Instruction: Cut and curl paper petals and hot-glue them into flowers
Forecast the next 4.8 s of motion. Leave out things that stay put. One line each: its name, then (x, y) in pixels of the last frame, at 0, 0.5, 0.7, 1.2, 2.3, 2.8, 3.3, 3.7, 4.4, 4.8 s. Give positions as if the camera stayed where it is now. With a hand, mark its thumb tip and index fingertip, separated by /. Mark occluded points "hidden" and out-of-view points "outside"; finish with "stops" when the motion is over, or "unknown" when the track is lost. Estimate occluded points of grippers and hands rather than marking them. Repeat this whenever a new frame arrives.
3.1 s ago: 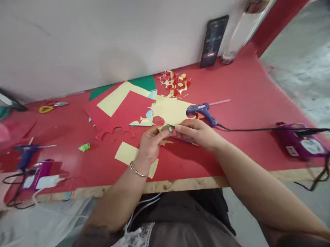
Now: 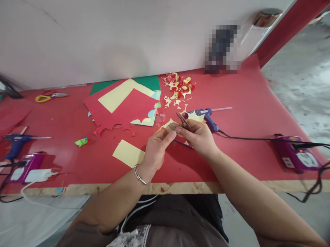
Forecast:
small metal thread snips: (184, 121) (177, 127) stops
left hand: (178, 132)/(178, 132) (170, 128)/(168, 133) (171, 129)/(170, 132) (172, 130)/(172, 129) (172, 130)/(172, 130) (170, 128)/(168, 129) (172, 129)/(171, 130) stops
right hand: (175, 128)/(183, 134) (175, 128)/(177, 137) (173, 130)/(180, 139) (175, 129)/(182, 140) (175, 129)/(185, 141) (176, 127)/(181, 140) (176, 127)/(184, 141) (176, 127)/(185, 141) stops

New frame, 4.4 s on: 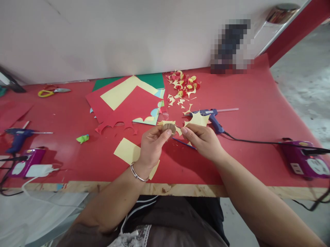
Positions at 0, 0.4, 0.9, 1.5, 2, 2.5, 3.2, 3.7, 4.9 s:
round brownish disc template: (170, 128) (171, 129) (171, 130) (171, 131) (172, 132) (172, 132) (170, 132) (170, 133) (172, 136)
left hand: (172, 129)/(173, 131) (174, 130)/(174, 131) (172, 131)/(173, 135) (172, 133)/(174, 136) (173, 133)/(175, 138) (172, 134)/(174, 138) (171, 135)/(172, 138) (170, 135)/(173, 138) (177, 141)/(177, 143)

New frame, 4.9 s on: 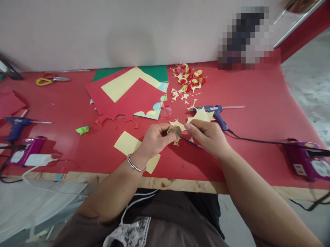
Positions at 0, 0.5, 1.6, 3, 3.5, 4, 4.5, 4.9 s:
round brownish disc template: (175, 130) (173, 126) (156, 127) hidden (147, 122) stops
yellow paper circle: hidden (175, 135) (174, 145) stops
small red paper petal: hidden hidden hidden (171, 125) (172, 128) (173, 130) stops
left hand: (179, 136)/(179, 138) (177, 128)/(164, 140) (153, 126)/(158, 123) (170, 126)/(167, 118) (175, 130)/(169, 121) (175, 129)/(173, 122) (177, 136)/(176, 118) (175, 136)/(175, 123)
right hand: (185, 124)/(195, 137) (188, 121)/(198, 131) (182, 128)/(191, 129) (181, 130)/(176, 129) (179, 132)/(177, 131) (178, 134)/(177, 135) (179, 133)/(179, 134) (179, 133)/(180, 134)

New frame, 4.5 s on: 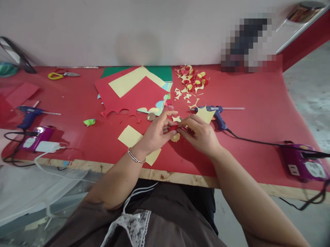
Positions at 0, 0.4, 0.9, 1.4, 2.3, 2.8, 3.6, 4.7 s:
left hand: (177, 132)/(178, 115) (175, 131)/(177, 119) (176, 129)/(174, 119) (177, 126)/(174, 120) (178, 128)/(178, 122) (178, 126)/(174, 120) (178, 131)/(177, 119) (178, 133)/(179, 131)
right hand: (180, 129)/(180, 130) (179, 129)/(181, 129) (179, 128)/(183, 131) (178, 128)/(183, 131) (178, 127)/(183, 134) (178, 127)/(186, 133) (180, 129)/(186, 134) (178, 132)/(183, 135)

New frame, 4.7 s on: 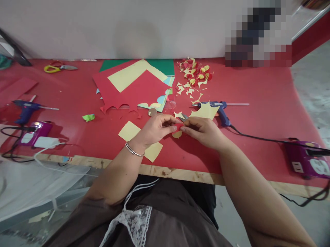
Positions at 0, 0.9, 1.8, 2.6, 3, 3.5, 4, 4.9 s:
small red paper petal: (179, 126) (179, 120) (181, 119) (181, 119) (180, 121) stops
left hand: (180, 129)/(181, 128) (179, 122)/(175, 122) (182, 119)/(182, 117) (183, 121)/(186, 118) (183, 123)/(185, 116) (185, 128)/(184, 118) (186, 127)/(186, 116) (186, 125)/(183, 120)
right hand: (180, 128)/(185, 132) (182, 127)/(178, 127) (181, 120)/(186, 124) (180, 121)/(186, 124) (180, 120)/(186, 125) (180, 121)/(186, 127) (185, 118)/(189, 124) (183, 119)/(188, 126)

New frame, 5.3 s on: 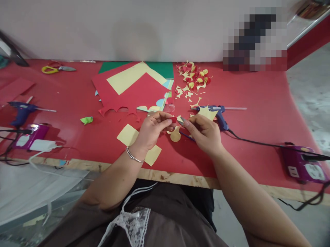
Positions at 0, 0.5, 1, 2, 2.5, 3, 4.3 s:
yellow paper sheet with scalloped cutouts: (206, 114) (206, 114) (206, 114) (206, 114) (206, 114) (202, 115) (200, 99)
small metal thread snips: (183, 122) (182, 120) (183, 118) (184, 122) (185, 123) (186, 126) (191, 127)
small red paper petal: (174, 121) (173, 120) (176, 120) (169, 118) (169, 128) hidden hidden
left hand: (175, 120)/(171, 119) (174, 117)/(171, 117) (176, 120)/(175, 119) (167, 119)/(172, 115) (171, 131)/(170, 131) (174, 116)/(173, 120) (176, 99)/(181, 95)
right hand: (184, 121)/(189, 129) (181, 125)/(182, 127) (180, 123)/(181, 127) (179, 135)/(178, 136) (179, 133)/(179, 136) (178, 136)/(177, 138) (196, 133)/(198, 132)

